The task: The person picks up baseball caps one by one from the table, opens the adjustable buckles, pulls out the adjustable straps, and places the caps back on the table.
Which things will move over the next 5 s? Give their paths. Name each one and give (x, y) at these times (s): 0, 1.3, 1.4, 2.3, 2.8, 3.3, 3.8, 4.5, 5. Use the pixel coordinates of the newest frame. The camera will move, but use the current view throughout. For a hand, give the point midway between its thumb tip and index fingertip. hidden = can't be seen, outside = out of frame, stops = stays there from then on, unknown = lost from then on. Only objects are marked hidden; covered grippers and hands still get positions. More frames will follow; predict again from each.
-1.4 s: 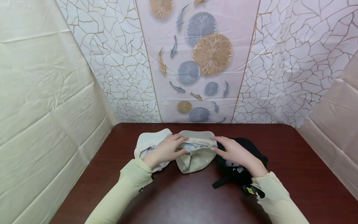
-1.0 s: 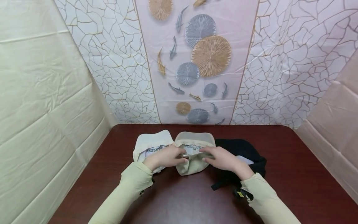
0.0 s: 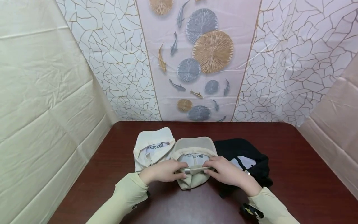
beige baseball cap: (194, 162) (200, 164) (200, 163) (201, 132) (198, 145) (198, 149) (201, 153) (198, 150) (200, 144)
left hand: (190, 174) (194, 156) (195, 155) (195, 126) (205, 136) (208, 144) (210, 150) (208, 142) (205, 137)
right hand: (207, 170) (213, 147) (213, 145) (221, 142) (208, 132) (208, 139) (211, 138) (215, 147) (215, 152)

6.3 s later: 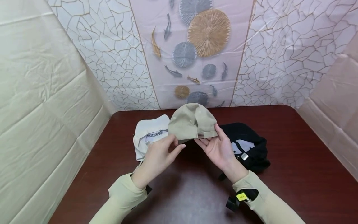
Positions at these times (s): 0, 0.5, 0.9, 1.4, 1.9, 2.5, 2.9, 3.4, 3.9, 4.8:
beige baseball cap: (192, 122) (192, 123) (193, 125) (195, 126) (194, 127) (197, 127) stops
left hand: (186, 147) (184, 138) (176, 137) (175, 137) (174, 139) (185, 140) (185, 141) (184, 142) (182, 141) (185, 142)
right hand: (213, 122) (213, 122) (216, 119) (220, 120) (218, 126) (201, 134) (204, 133) (205, 134) (204, 135) (199, 137)

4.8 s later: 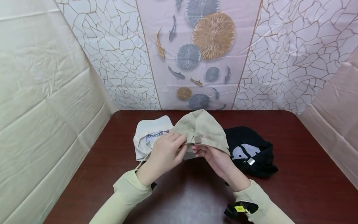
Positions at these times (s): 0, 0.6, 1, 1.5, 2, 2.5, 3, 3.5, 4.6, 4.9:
beige baseball cap: (200, 132) (202, 132) (202, 133) (201, 134) (200, 138) (201, 142) (200, 141) (197, 140) stops
left hand: (188, 144) (191, 144) (191, 142) (186, 143) (187, 150) (189, 155) stops
right hand: (202, 140) (207, 139) (205, 146) (207, 145) (206, 151) (207, 158) (206, 157) (198, 156) stops

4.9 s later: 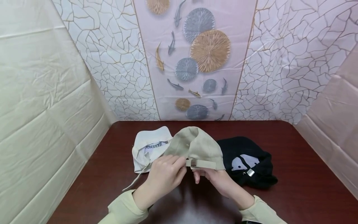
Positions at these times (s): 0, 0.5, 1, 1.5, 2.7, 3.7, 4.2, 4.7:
beige baseball cap: (194, 148) (193, 148) (197, 143) (200, 141) (202, 163) (196, 172) (191, 168) (192, 168)
left hand: (185, 165) (188, 163) (183, 163) (172, 157) (188, 189) (182, 208) (179, 200) (185, 192)
right hand: (199, 165) (197, 165) (205, 162) (216, 161) (223, 172) (225, 184) (223, 185) (216, 192)

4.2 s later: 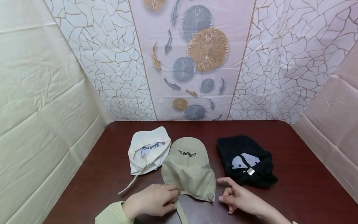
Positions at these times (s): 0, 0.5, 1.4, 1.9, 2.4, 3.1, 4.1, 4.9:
beige baseball cap: (189, 170) (189, 168) (194, 158) (194, 147) (194, 142) stops
left hand: (176, 203) (182, 194) (188, 185) (188, 172) (190, 164) (191, 163) (190, 163) (200, 156)
right hand: (221, 186) (214, 194) (213, 185) (212, 170) (212, 163) (214, 160) (215, 160) (234, 151)

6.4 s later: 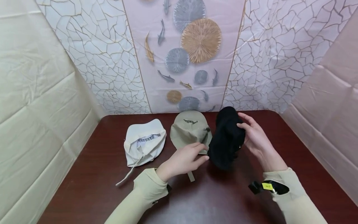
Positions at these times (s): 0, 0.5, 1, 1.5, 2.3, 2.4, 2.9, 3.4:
black baseball cap: (227, 138) (223, 136) (217, 134) (217, 132) (211, 129) stops
left hand: (211, 153) (207, 147) (211, 151) (207, 142) (199, 135) stops
right hand: (240, 118) (246, 126) (240, 125) (232, 128) (208, 132) (207, 132) (205, 129) (208, 129)

